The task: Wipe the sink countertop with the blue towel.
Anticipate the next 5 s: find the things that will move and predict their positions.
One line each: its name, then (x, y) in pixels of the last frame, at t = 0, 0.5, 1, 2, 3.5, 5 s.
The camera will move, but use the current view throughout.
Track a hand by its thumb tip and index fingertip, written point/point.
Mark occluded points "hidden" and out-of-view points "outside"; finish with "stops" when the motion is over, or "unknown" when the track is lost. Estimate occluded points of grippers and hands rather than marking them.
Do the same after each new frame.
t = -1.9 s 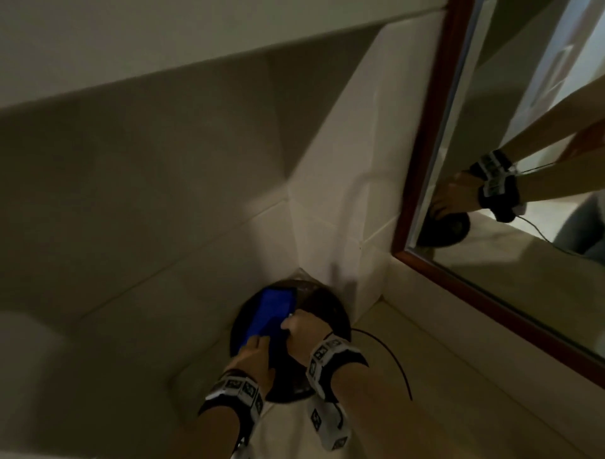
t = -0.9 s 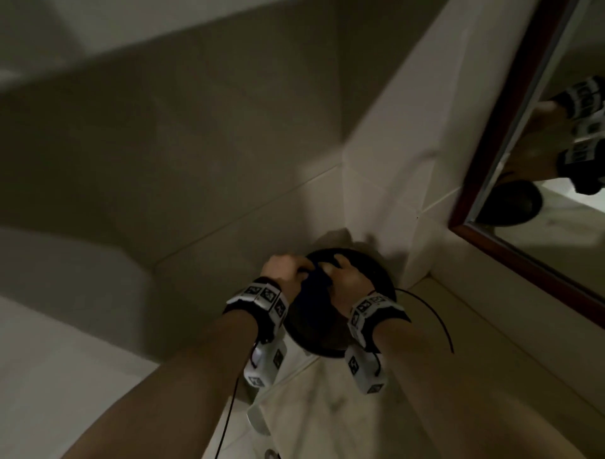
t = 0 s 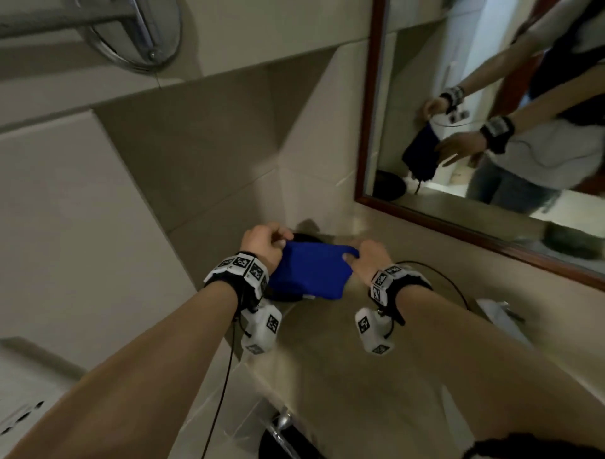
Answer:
blue towel: (313, 270) (446, 438) outside outside outside outside
left hand: (278, 240)/(290, 241) (392, 347)/(405, 348) outside outside outside outside
right hand: (343, 253)/(346, 249) (501, 418)/(501, 413) outside outside outside unknown

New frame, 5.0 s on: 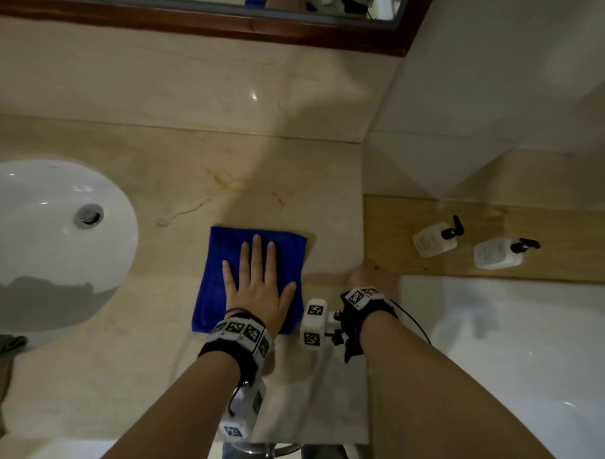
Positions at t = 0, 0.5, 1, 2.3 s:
blue towel: (251, 280) (276, 207) (278, 217) (316, 188)
left hand: (292, 279)/(265, 242) (315, 209)/(292, 177) (317, 219)/(295, 187) (347, 202)/(343, 167)

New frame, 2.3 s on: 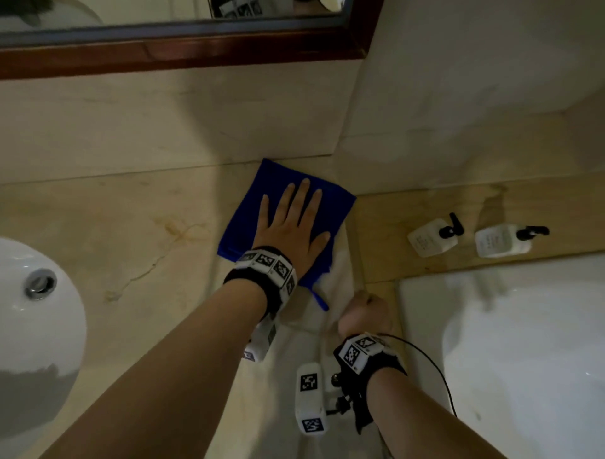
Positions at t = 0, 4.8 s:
blue towel: (287, 221) (189, 253)
left hand: (326, 231)/(315, 190) (231, 243)/(201, 206)

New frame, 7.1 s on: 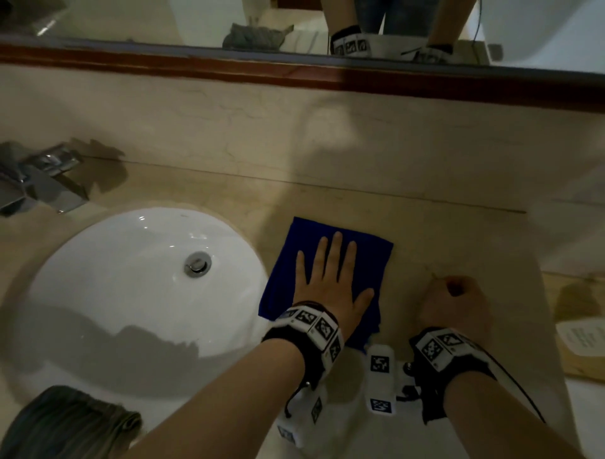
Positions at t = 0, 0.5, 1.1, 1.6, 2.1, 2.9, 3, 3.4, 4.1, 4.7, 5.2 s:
blue towel: (328, 279) (321, 315) (295, 237) (292, 226) (291, 247) (283, 237) (276, 229) (259, 217) (216, 207) (204, 202) (261, 230)
left hand: (370, 284)/(350, 238) (365, 318)/(346, 268) (329, 239)/(316, 201) (328, 228)/(313, 190) (323, 251)/(307, 210) (311, 244)/(303, 204) (303, 235)/(295, 196) (286, 219)/(279, 183) (238, 221)/(233, 184) (228, 211)/(221, 179) (289, 237)/(281, 201)
right hand: (440, 276)/(442, 281) (414, 262)/(412, 284) (390, 248)/(381, 278) (384, 247)/(374, 273) (383, 246)/(373, 271) (379, 247)/(371, 270) (377, 244)/(370, 266) (369, 240)/(367, 266) (328, 242)/(329, 266) (318, 239)/(317, 263) (403, 256)/(397, 280)

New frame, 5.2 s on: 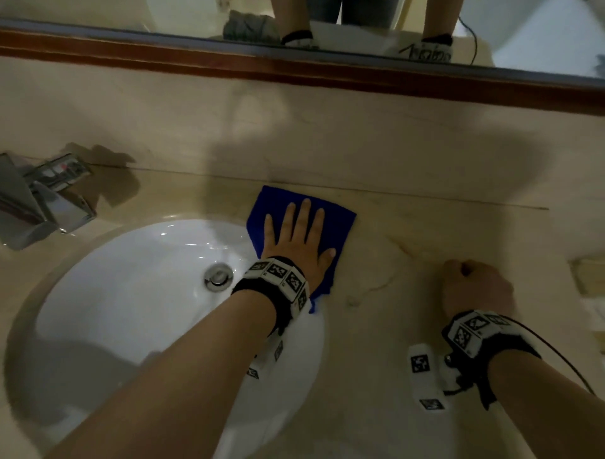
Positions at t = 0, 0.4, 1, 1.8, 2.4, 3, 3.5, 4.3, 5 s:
blue towel: (301, 240) (344, 258) (378, 270) (379, 234) (397, 290) (416, 329) (396, 249) (404, 250) (477, 338)
left hand: (333, 246)/(319, 208) (384, 265)/(367, 223) (428, 276)/(409, 234) (426, 238)/(408, 200) (444, 292)/(422, 248) (464, 328)/(433, 281) (441, 249)/(420, 213) (447, 248)/(426, 212) (536, 339)/(477, 287)
right hand: (454, 260)/(448, 283) (476, 273)/(473, 298) (479, 274)/(481, 292) (493, 266)/(478, 285) (483, 274)/(475, 292) (484, 274)/(475, 293) (479, 270)/(474, 289) (479, 272)/(474, 293) (579, 301)/(571, 320)

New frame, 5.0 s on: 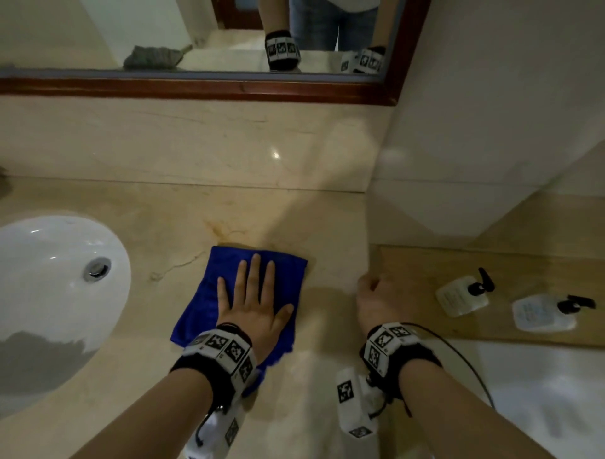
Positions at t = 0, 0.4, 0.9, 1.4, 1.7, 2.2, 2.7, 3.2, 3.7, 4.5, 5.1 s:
blue towel: (244, 303) (250, 299) (275, 233) (277, 226) (284, 247) (308, 326) (318, 268) (325, 228) (320, 250) (315, 376) (308, 300)
left hand: (290, 301)/(269, 261) (293, 291)/(269, 254) (317, 224)/(294, 197) (319, 219)/(298, 192) (327, 241)/(306, 210) (357, 323)/(326, 286) (360, 259)/(339, 228) (365, 223)/(347, 192) (363, 250)/(349, 215) (367, 377)/(345, 339) (353, 298)/(337, 260)
right hand: (368, 272)/(368, 291) (368, 270)/(366, 289) (369, 270)/(361, 295) (368, 271)/(362, 299) (367, 269)/(358, 296) (363, 277)/(366, 298) (363, 260)/(351, 294) (369, 270)/(366, 297) (371, 281)/(372, 311) (384, 359)/(383, 366) (371, 346)/(370, 382)

